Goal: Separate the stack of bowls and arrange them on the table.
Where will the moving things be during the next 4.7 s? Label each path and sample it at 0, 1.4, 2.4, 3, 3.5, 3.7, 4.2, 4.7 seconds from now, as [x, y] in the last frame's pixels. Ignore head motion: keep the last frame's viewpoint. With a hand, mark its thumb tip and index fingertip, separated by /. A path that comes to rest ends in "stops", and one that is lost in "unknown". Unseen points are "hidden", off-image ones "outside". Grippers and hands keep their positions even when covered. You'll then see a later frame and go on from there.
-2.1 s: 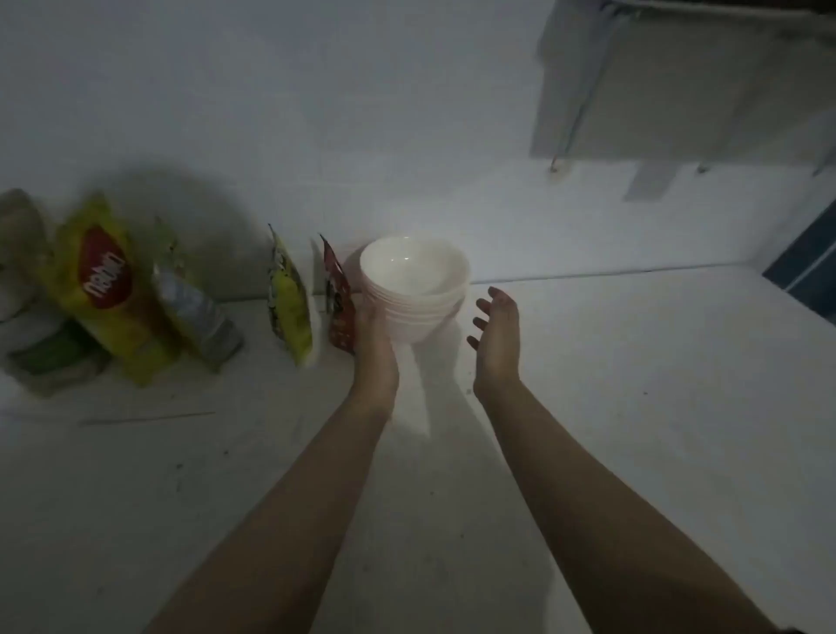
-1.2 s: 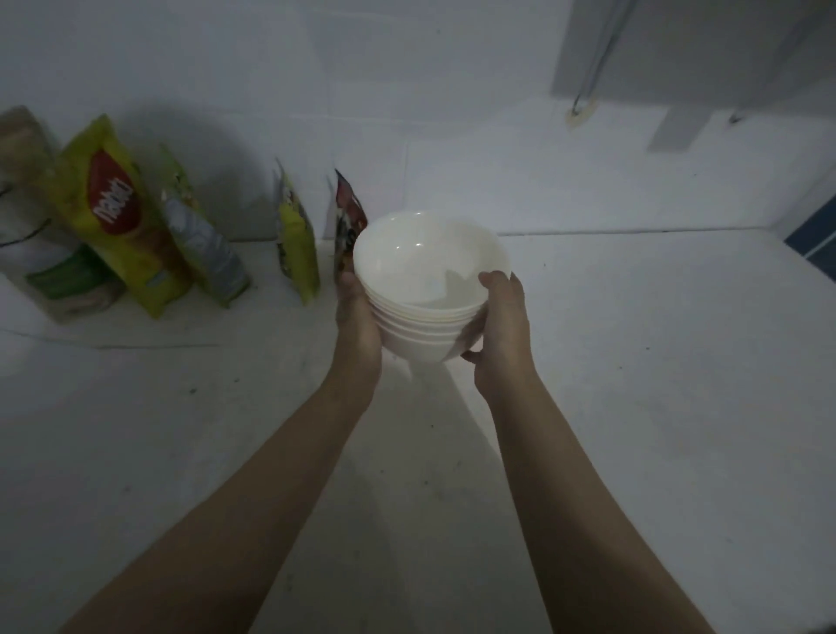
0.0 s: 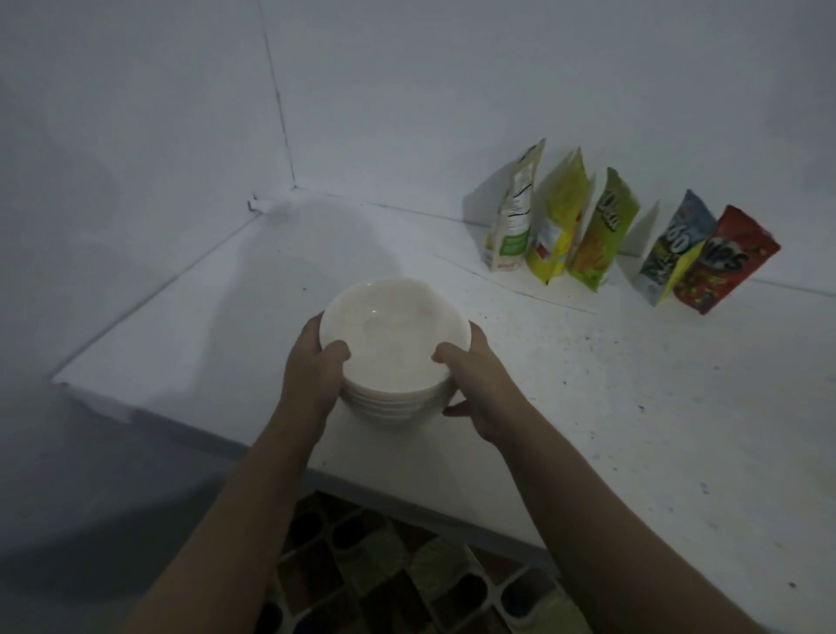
small white bowl: [395, 337] [746, 334] outside stops
small white bowl: hidden [674, 349] [750, 394] [722, 340] [705, 347] stops
left hand: [351, 341]/[345, 313] [644, 313]/[639, 301] [694, 353]/[703, 358] [522, 316]/[506, 318] [527, 319]/[511, 310] [519, 323]/[502, 314] [539, 337]/[540, 318] [326, 290]/[332, 276]
right hand: [436, 354]/[450, 317] outside [810, 402]/[788, 395] [764, 372]/[767, 355] [739, 378]/[748, 369] [758, 370]/[740, 378] [639, 365]/[626, 372] [442, 320]/[449, 296]

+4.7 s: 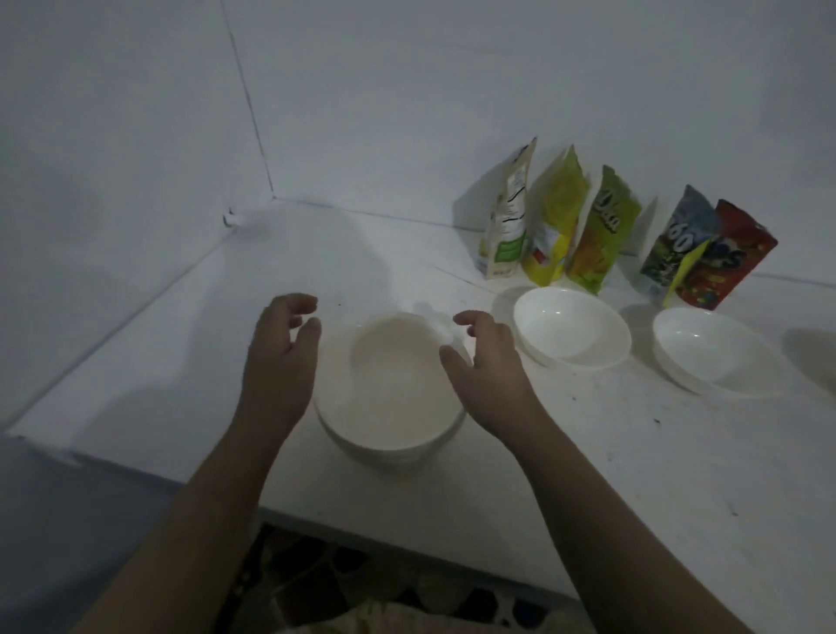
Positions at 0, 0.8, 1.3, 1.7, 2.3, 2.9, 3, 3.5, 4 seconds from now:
small white bowl: [389, 379] [362, 307] [433, 301] stops
large white bowl: hidden [297, 365] [306, 350] [360, 360] [388, 396] [382, 400] [381, 404] [381, 419] [434, 405]
large white bowl: hidden hidden hidden [347, 376] [384, 404] [372, 414] [371, 417] [371, 426] [410, 399]
large white bowl: [392, 455] [311, 410] [305, 411] [336, 387] [365, 413] [357, 425] [356, 429] [349, 436] [376, 399]
left hand: [311, 320]/[318, 303] [252, 301]/[291, 310] [250, 309]/[286, 321] [315, 296]/[338, 304] [391, 340]/[388, 299] [378, 352]/[381, 305] [375, 359]/[381, 307] [391, 394]/[380, 319] [379, 387]/[378, 326]
right hand: [443, 346]/[449, 318] [430, 289]/[433, 268] [464, 319]/[483, 321] [417, 325]/[391, 342] [401, 326]/[388, 354] [397, 344]/[378, 361] [397, 350]/[378, 367] [385, 332]/[369, 341] [461, 352]/[447, 351]

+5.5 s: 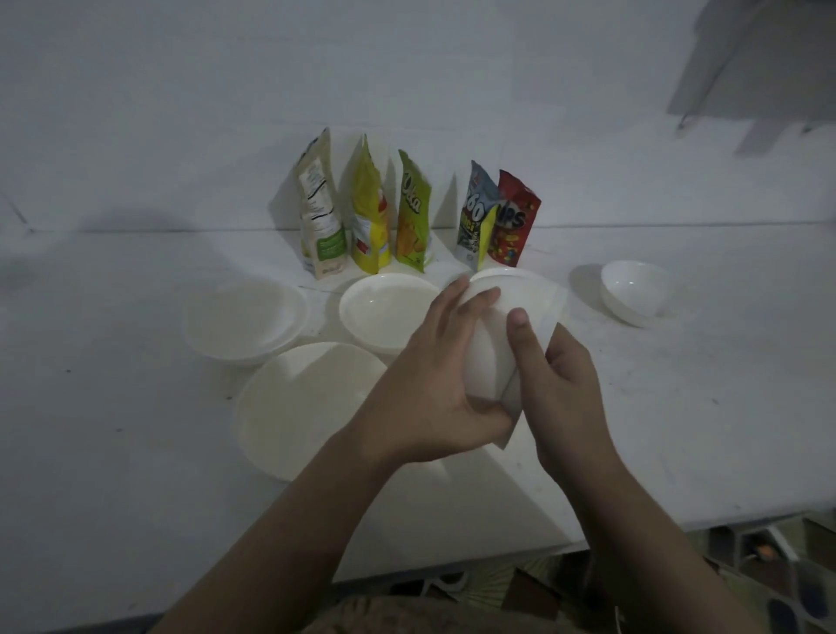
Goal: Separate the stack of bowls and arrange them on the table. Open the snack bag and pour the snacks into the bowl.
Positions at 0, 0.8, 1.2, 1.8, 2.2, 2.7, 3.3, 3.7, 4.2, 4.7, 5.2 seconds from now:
large white bowl: [525, 359] [617, 364] [678, 344] [656, 361] [494, 350] stops
large white bowl: [486, 356] [590, 363] [529, 394] [508, 390] [507, 391] [507, 391] hidden hidden hidden hidden hidden
jackfruit chips bag: [320, 207] [320, 207] [320, 207] [320, 207] [320, 207] [320, 207] [311, 196] [290, 175] [139, 223] outside [28, 404]
left hand: [516, 409]/[501, 286] [602, 400]/[562, 308] [471, 373]/[472, 359] [446, 379]/[450, 367] [471, 352]/[458, 314] [293, 216]/[303, 201] [280, 209]/[286, 216] [222, 160]/[262, 179] [2, 221]/[73, 247] outside outside
right hand: [524, 310]/[495, 300] [662, 330]/[623, 359] [640, 356]/[642, 384] [633, 393]/[634, 407] [612, 350]/[596, 340] [367, 191]/[376, 214] [317, 163]/[316, 166] [325, 122]/[313, 126] [197, 129]/[184, 134] outside outside

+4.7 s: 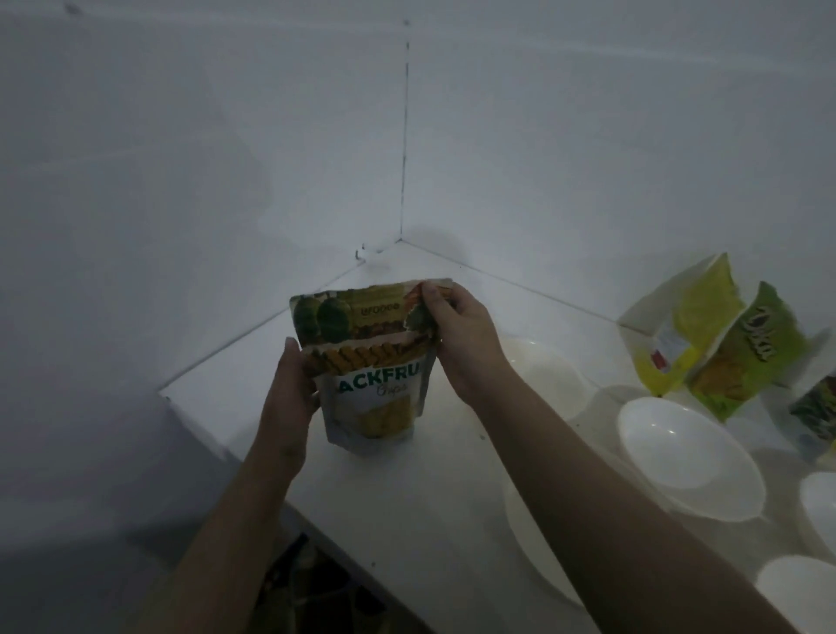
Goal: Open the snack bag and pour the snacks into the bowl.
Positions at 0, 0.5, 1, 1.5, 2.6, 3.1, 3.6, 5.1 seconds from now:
jackfruit chips bag: [370, 366] [382, 369] [395, 345] [393, 346] [394, 327] [445, 306] [480, 293] [487, 291]
left hand: [293, 335]/[343, 338] [363, 300]/[383, 331] [398, 296]/[398, 322] [335, 295]/[332, 321] [360, 331]/[370, 335] [405, 272]/[411, 288] [419, 236]/[425, 244] [439, 219]/[443, 230]
right hand: [424, 284]/[410, 295] [398, 276]/[406, 275] [419, 284]/[397, 311] [441, 316]/[443, 342] [417, 314]/[425, 345] [490, 268]/[497, 304] [550, 257]/[542, 270] [566, 302]/[561, 305]

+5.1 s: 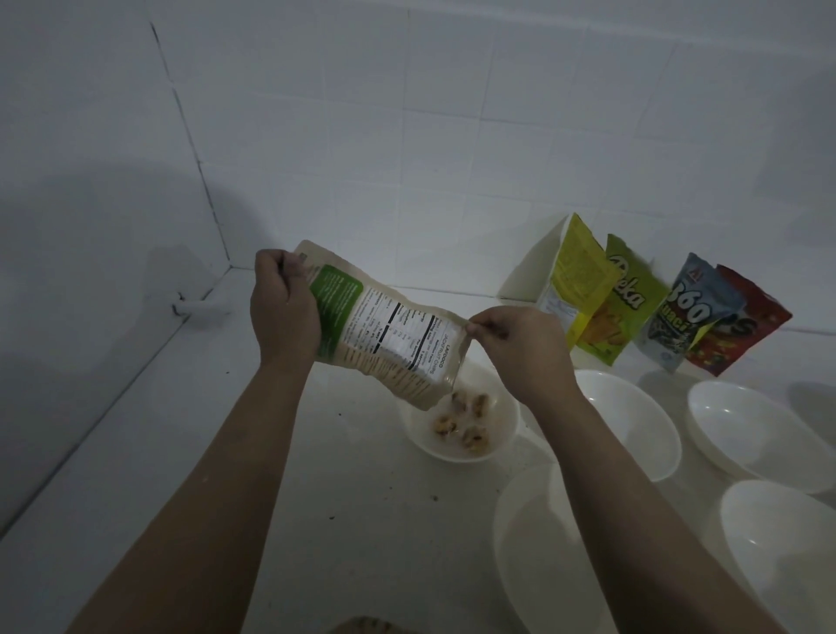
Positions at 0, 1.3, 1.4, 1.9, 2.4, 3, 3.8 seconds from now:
jackfruit chips bag: [380, 327] [359, 330] [354, 333] [387, 320] [558, 343] [589, 356] [585, 353]
left hand: [288, 255]/[297, 267] [253, 272]/[263, 283] [250, 278]/[260, 289] [276, 268]/[286, 276] [458, 276]/[463, 282] [516, 285]/[514, 291] [519, 276]/[515, 288]
right hand: [475, 318]/[469, 321] [455, 306]/[445, 308] [451, 305]/[442, 307] [496, 274]/[484, 271] [678, 317]/[663, 308] [679, 355]/[668, 352] [674, 362]/[669, 362]

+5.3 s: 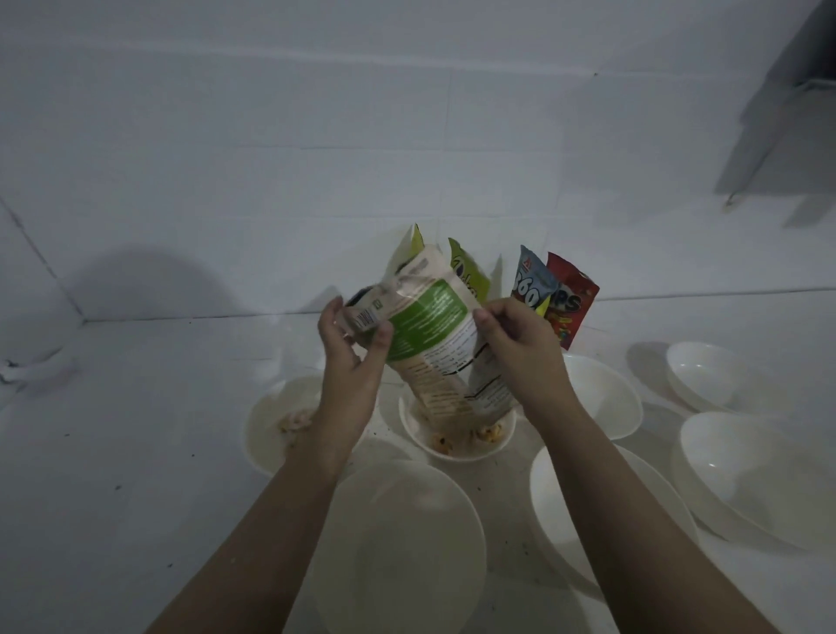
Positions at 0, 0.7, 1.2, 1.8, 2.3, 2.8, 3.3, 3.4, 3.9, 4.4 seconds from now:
jackfruit chips bag: [434, 340] [469, 335] [461, 344] [457, 350] [461, 334] [459, 322] [547, 298] [624, 325] outside outside
left hand: [390, 323]/[345, 294] [459, 318]/[441, 296] [443, 322]/[441, 309] [418, 287]/[424, 277] [426, 364]/[426, 342] [414, 372]/[409, 356] [511, 396]/[515, 367] [580, 427]/[582, 399] outside outside
right hand: [478, 308]/[473, 323] [557, 309]/[535, 280] [505, 299]/[495, 289] [507, 300]/[497, 302] [523, 285]/[514, 284] [525, 283]/[513, 288] [618, 417]/[610, 402] [693, 461]/[688, 447] outside outside

